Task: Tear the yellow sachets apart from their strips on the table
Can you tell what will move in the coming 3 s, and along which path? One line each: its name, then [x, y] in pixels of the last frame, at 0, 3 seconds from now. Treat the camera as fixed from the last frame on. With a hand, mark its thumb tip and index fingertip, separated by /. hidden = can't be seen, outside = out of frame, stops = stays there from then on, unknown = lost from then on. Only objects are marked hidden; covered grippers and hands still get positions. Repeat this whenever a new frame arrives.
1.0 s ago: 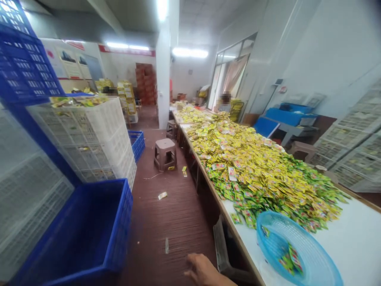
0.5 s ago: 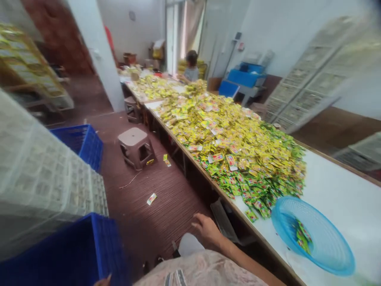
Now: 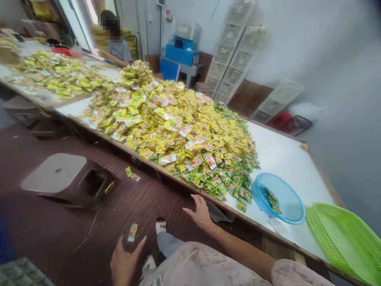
left hand: [139, 238]/[123, 235] [110, 96]/[104, 92]
right hand: [186, 207]/[191, 194] [106, 78]/[113, 79]

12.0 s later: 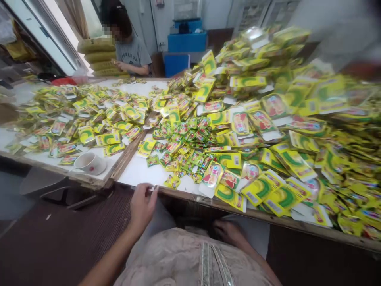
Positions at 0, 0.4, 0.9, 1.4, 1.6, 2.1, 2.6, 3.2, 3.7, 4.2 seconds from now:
yellow watermelon-print packet: [152, 189] [178, 186] [166, 176] [158, 182] [158, 189] [160, 197] [152, 193] [156, 196] stops
left hand: [156, 189]/[154, 191] [178, 184]/[180, 180] [166, 174]/[166, 175] [157, 176]/[160, 173] [161, 182]/[166, 177] [161, 190]/[167, 184] [154, 179]/[155, 176] [161, 188]/[163, 180] [159, 191]/[165, 182] [158, 191]/[164, 186]
right hand: [210, 222]/[212, 230] [220, 182]/[205, 173] [169, 187]/[167, 179] [182, 160]/[185, 160] [169, 168]/[174, 165] [169, 187]/[169, 183] [173, 167]/[176, 165] [171, 181]/[172, 182] [166, 183]/[172, 182] [164, 188]/[173, 183]

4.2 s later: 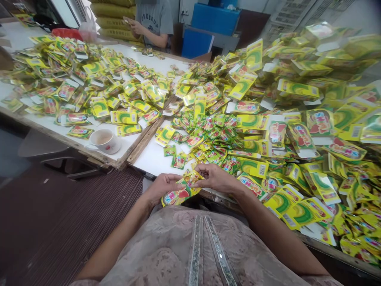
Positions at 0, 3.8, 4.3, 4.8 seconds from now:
yellow watermelon-print packet: hidden hidden [179, 149] [153, 168]
left hand: [184, 188]/[186, 181] [176, 115]/[171, 108] [170, 146]/[165, 149] [163, 162]/[159, 158]
right hand: [191, 186]/[200, 181] [212, 193]/[217, 181] [204, 175]/[206, 159] [176, 165]/[174, 157]

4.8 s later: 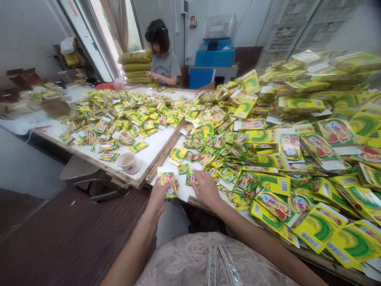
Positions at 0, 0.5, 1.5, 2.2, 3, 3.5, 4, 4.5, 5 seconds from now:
yellow watermelon-print packet: [168, 185] [178, 193] [182, 197] [187, 199] [163, 152] hidden hidden hidden hidden
yellow watermelon-print packet: hidden hidden hidden hidden hidden hidden [202, 158] [203, 168] [182, 178]
small yellow sachet: hidden hidden [202, 194] [197, 178] hidden hidden hidden hidden hidden
left hand: [177, 179]/[174, 176] [183, 190]/[182, 182] [185, 192]/[181, 183] [192, 193]/[191, 185] [168, 150]/[162, 146] [179, 161]/[177, 162] [203, 161]/[198, 164] [193, 172]/[202, 161] [184, 175]/[174, 168]
right hand: [189, 183]/[187, 175] [189, 173]/[194, 175] [204, 193]/[206, 192] [195, 187]/[192, 176] [202, 172]/[199, 158] [200, 151]/[195, 150] [214, 174]/[215, 170] [217, 178]/[216, 177] [193, 179]/[193, 178]

